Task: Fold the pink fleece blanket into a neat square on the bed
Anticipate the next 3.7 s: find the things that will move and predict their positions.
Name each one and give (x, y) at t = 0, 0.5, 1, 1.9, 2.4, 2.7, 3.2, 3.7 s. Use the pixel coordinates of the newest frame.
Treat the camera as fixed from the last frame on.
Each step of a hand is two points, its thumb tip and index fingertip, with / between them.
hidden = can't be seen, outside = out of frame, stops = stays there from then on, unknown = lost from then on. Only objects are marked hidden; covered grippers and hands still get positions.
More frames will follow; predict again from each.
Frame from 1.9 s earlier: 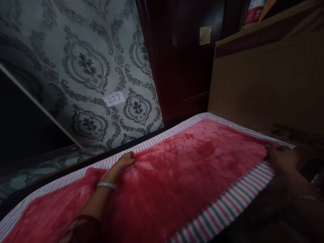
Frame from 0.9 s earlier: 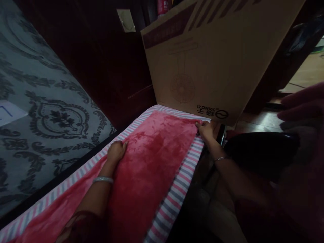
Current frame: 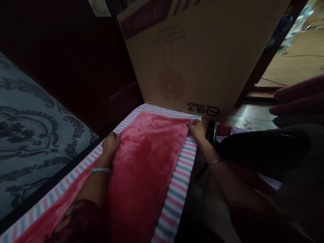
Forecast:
pink fleece blanket: (134, 184) (124, 201) (116, 211) (143, 168) (149, 162) (150, 161) (152, 161) (132, 184)
left hand: (119, 135)/(117, 137) (102, 158)/(97, 162) (94, 163)/(90, 166) (137, 120)/(134, 124) (136, 115)/(135, 119) (141, 113)/(139, 115) (140, 113)/(138, 113) (160, 158)/(161, 144)

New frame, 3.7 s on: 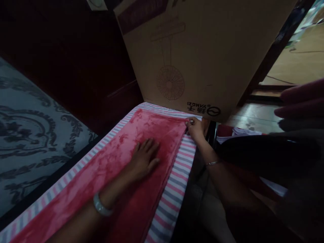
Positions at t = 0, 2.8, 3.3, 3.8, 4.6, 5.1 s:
pink fleece blanket: (129, 186) outside outside (100, 239) (131, 177) (146, 164)
left hand: (157, 159)/(159, 145) (20, 239)/(23, 239) (39, 225)/(35, 215) (80, 213)/(78, 194) (144, 144)/(142, 134) (142, 118)/(138, 113)

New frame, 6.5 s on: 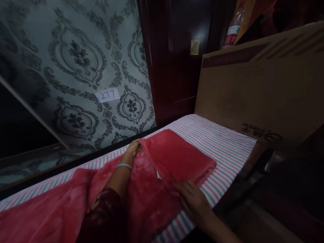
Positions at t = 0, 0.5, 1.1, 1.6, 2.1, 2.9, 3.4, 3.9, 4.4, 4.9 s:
pink fleece blanket: (144, 186) (132, 197) (137, 193) (155, 174) (171, 156) (177, 160) (173, 167) (158, 180) (145, 195) (140, 194)
left hand: (145, 140)/(145, 141) (137, 139)/(137, 141) (139, 144)/(137, 139) (160, 134)/(157, 133) (167, 123)/(166, 122) (183, 123)/(180, 122) (131, 178)/(132, 166) outside outside outside
right hand: (183, 192)/(171, 183) (174, 204)/(162, 199) (183, 190)/(179, 178) (198, 163)/(199, 155) (210, 147)/(207, 138) (227, 135)/(232, 133) unknown

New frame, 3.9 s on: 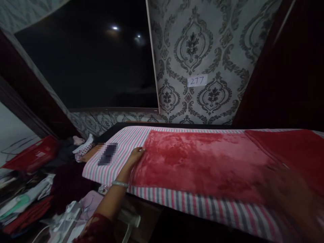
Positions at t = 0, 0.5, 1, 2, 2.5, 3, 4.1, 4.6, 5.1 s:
pink fleece blanket: (223, 163) (210, 163) (202, 161) (208, 157) (211, 157) (212, 161) (213, 156) (211, 154) (218, 156)
left hand: (147, 150)/(146, 150) (146, 157)/(147, 158) (142, 162)/(145, 163) (142, 165)/(143, 167) unknown

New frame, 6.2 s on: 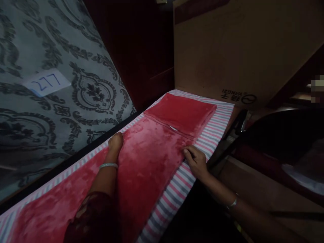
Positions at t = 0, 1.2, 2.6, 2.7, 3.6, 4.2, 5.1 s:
pink fleece blanket: (144, 159) (146, 158) (145, 162) (147, 162) (146, 170) (142, 180) (135, 171)
right hand: (184, 150)/(181, 153) (184, 150)/(181, 153) (183, 155)/(181, 153) (183, 155)/(182, 154) (183, 157)/(182, 156) outside outside

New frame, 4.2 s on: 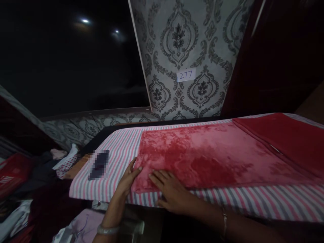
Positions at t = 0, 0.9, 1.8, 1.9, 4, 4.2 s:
pink fleece blanket: (228, 154) (216, 147) (243, 142) (244, 142) (247, 138) (244, 134)
left hand: (143, 166)/(138, 156) (150, 127)/(146, 118) (212, 119)/(211, 116) (213, 119)/(210, 117) (193, 119)/(190, 116) unknown
right hand: (157, 200)/(149, 176) (162, 167)/(156, 157) (273, 162)/(271, 159) (271, 162)/(273, 156) (217, 161)/(214, 151) (203, 154)/(199, 142)

